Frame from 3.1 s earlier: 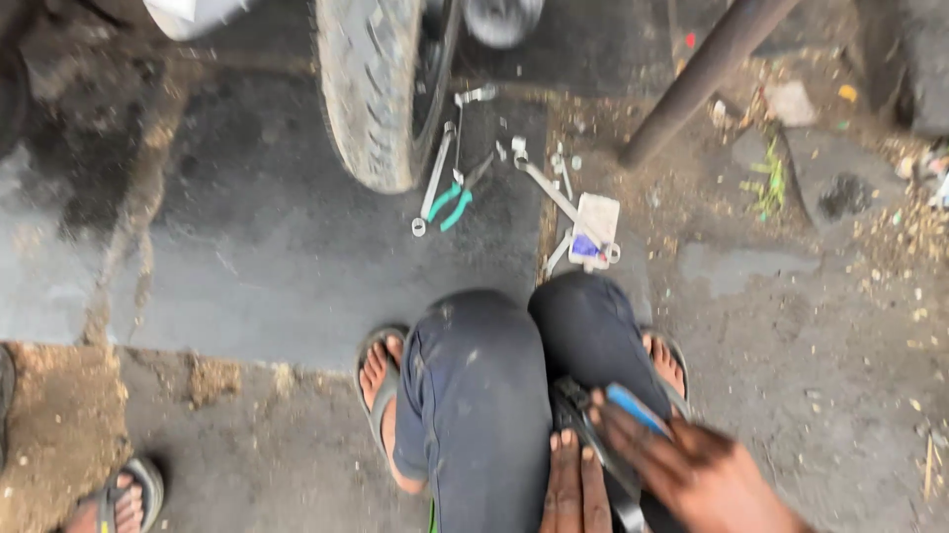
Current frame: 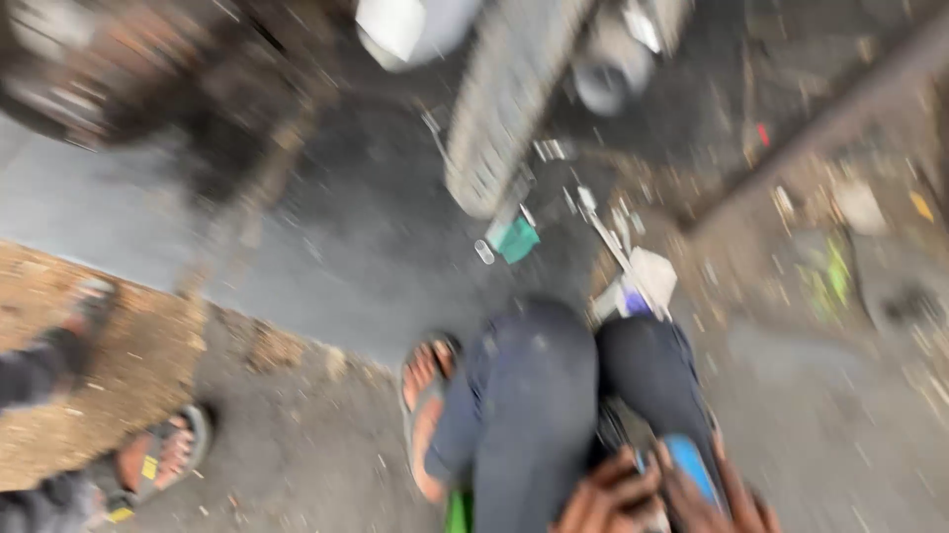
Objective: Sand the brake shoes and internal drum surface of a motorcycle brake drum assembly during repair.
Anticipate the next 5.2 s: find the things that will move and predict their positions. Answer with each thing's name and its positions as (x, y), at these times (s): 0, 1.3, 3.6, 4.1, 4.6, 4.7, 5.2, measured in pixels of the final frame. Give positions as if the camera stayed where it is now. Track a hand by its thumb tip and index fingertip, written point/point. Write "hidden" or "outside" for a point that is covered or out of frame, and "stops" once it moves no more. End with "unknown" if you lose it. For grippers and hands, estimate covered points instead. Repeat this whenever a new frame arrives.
brake shoe plate assembly: hidden (618, 397) (608, 505) outside outside outside outside
worn red sandpaper with blue backing: hidden (663, 404) outside outside outside (800, 517) (654, 532)

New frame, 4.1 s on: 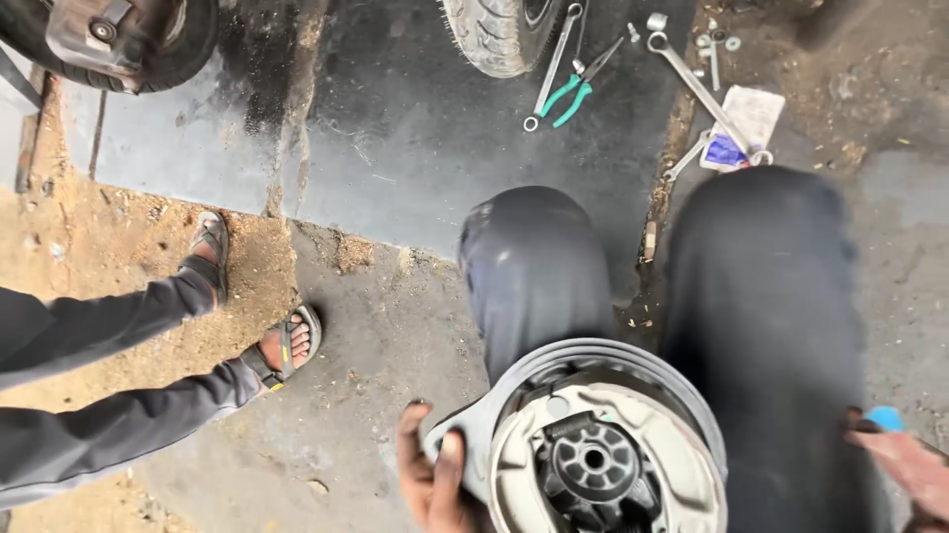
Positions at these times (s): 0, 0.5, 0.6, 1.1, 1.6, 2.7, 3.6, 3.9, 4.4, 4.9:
brake shoe plate assembly: (593, 456) (597, 453) (594, 445) (623, 455) (579, 444) (659, 225) (527, 125) stops
worn red sandpaper with blue backing: (759, 459) (719, 417) (704, 402) (699, 392) (944, 407) (852, 85) (801, 56) (855, 34) (840, 57) outside
left hand: (454, 437)/(428, 407) (446, 406)/(457, 394) (444, 405)/(455, 394) (475, 409)/(482, 402) (500, 242)/(494, 213) (602, 163)/(593, 149) (620, 17)/(642, 12) (727, 61)/(716, 48) (743, 68)/(741, 85) (840, 41)/outside

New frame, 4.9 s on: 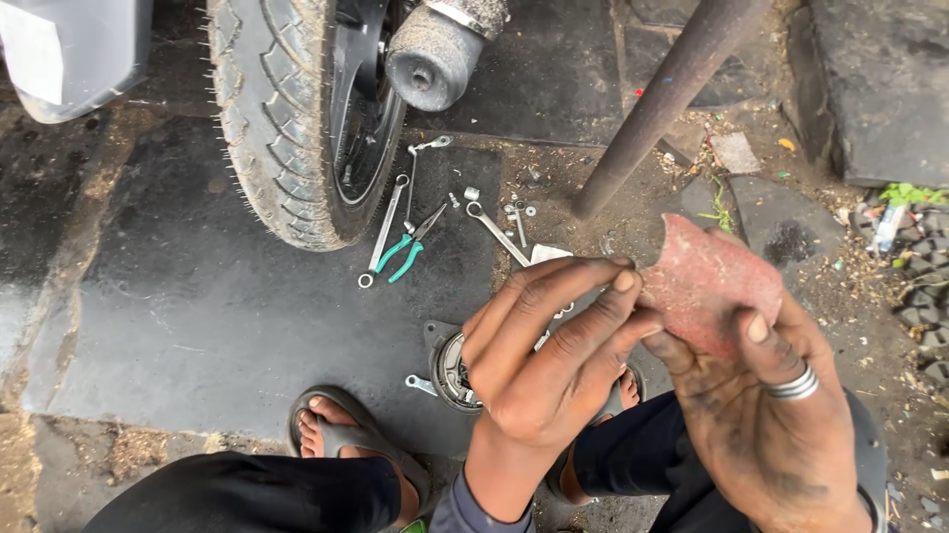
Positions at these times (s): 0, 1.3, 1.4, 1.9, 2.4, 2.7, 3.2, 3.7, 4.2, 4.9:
worn red sandpaper with blue backing: (709, 287) (689, 311) (683, 308) (708, 291) (698, 273) (687, 275) (689, 277) (722, 275) (716, 274) (701, 268)
left hand: (658, 318)/(628, 278) (662, 324)/(647, 299) (648, 311)/(644, 286) (637, 293)/(631, 274) (676, 302)/(660, 264) (664, 303)/(658, 288) (666, 306)/(647, 289) (675, 310)/(658, 290) (675, 305)/(654, 288) (623, 282)/(592, 296)
right hand: (763, 315)/(703, 243) (741, 326)/(683, 284) (739, 328)/(682, 290) (744, 319)/(711, 249) (731, 305)/(681, 245) (719, 316)/(678, 282) (725, 304)/(681, 230) (741, 314)/(706, 236) (739, 307)/(703, 257) (728, 297)/(683, 253)

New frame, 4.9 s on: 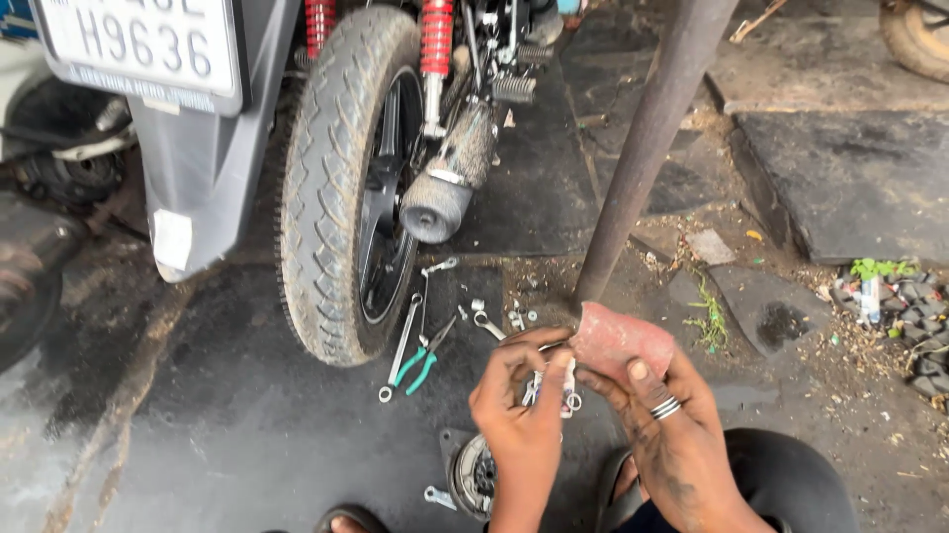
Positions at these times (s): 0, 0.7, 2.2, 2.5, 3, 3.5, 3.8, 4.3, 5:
worn red sandpaper with blue backing: (621, 342) (629, 347) (651, 348) (660, 350) (634, 347) (623, 334) (594, 358) (556, 351) (564, 339)
left hand: (566, 356)/(545, 369) (588, 362)/(600, 359) (625, 377)/(615, 368) (640, 386)/(631, 360) (601, 376)/(602, 361) (600, 358)/(597, 342) (575, 387)/(571, 369) (528, 374)/(527, 354) (533, 365)/(530, 351)
right hand: (643, 362)/(613, 332) (661, 346)/(636, 335) (660, 380)/(647, 363) (660, 385)/(650, 350) (629, 375)/(624, 343) (612, 357)/(602, 326) (582, 377)/(569, 352) (555, 363)/(543, 350) (571, 358)/(564, 342)

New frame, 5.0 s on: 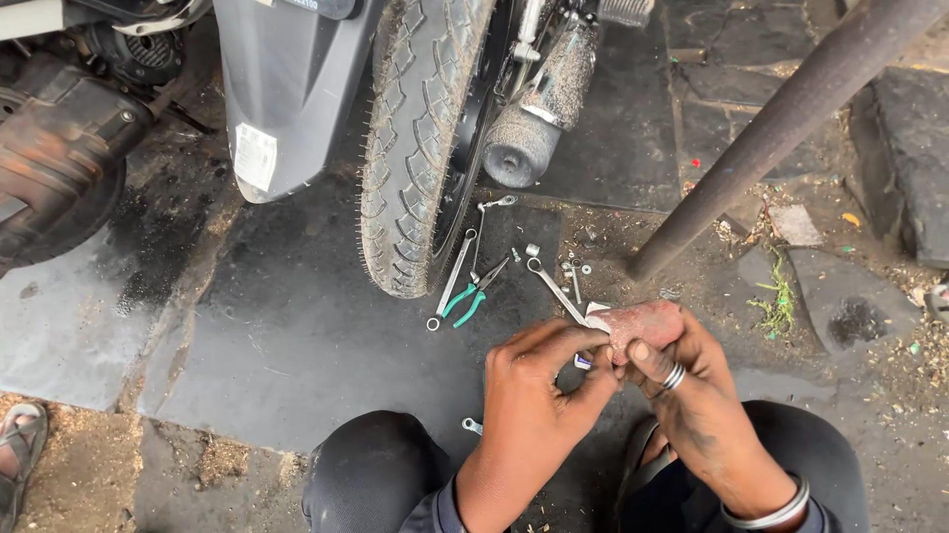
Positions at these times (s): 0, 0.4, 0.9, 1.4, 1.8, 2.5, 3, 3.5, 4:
worn red sandpaper with blue backing: (638, 327) (651, 337) (666, 329) (670, 330) (655, 335) (653, 342) (650, 347) (644, 353) (630, 354)
left hand: (605, 355)/(604, 339) (629, 369)/(613, 363) (615, 360)/(620, 343) (612, 364)/(613, 331) (594, 371)/(604, 337) (604, 365)/(598, 340) (603, 388)/(605, 368) (591, 393)/(596, 370) (585, 391)/(584, 371)
right hand: (638, 346)/(629, 324) (637, 366)/(650, 333) (655, 351)/(662, 328) (646, 351)/(653, 321) (636, 360)/(643, 326) (630, 379)/(656, 338) (633, 387)/(648, 345) (625, 389)/(648, 346) (612, 386)/(644, 344)

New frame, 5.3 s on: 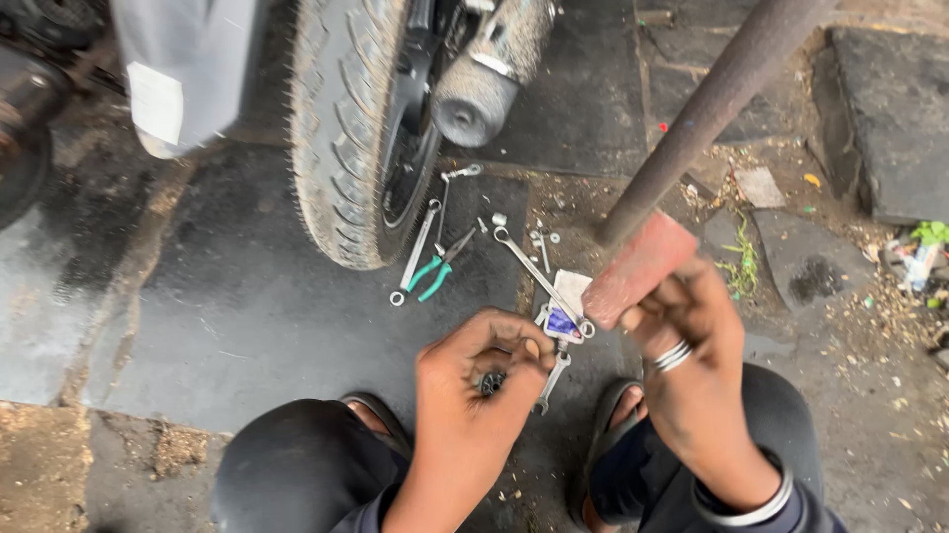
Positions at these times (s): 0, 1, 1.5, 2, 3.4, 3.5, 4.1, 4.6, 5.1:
worn red sandpaper with blue backing: (639, 268) (554, 373) (608, 364) (571, 355) (657, 304) stops
dark blue grease pouch with white border: hidden hidden hidden hidden hidden hidden (137, 183) (316, 306) (282, 306)
left hand: (535, 356)/(544, 346) (547, 353)/(529, 322) (558, 350)/(565, 322) (555, 338)/(541, 299) (526, 372)/(518, 330) (519, 357)/(511, 323) (113, 213)/(74, 225) (297, 274)/(272, 270) (294, 330)/(278, 320)
right hand: (630, 317)/(641, 254) (572, 361)/(553, 314) (586, 355)/(575, 310) (578, 355)/(560, 316) (660, 252)/(665, 217) (642, 240)/(650, 206) (635, 300)/(624, 261) (728, 338)/(710, 304) (704, 350)/(678, 322)

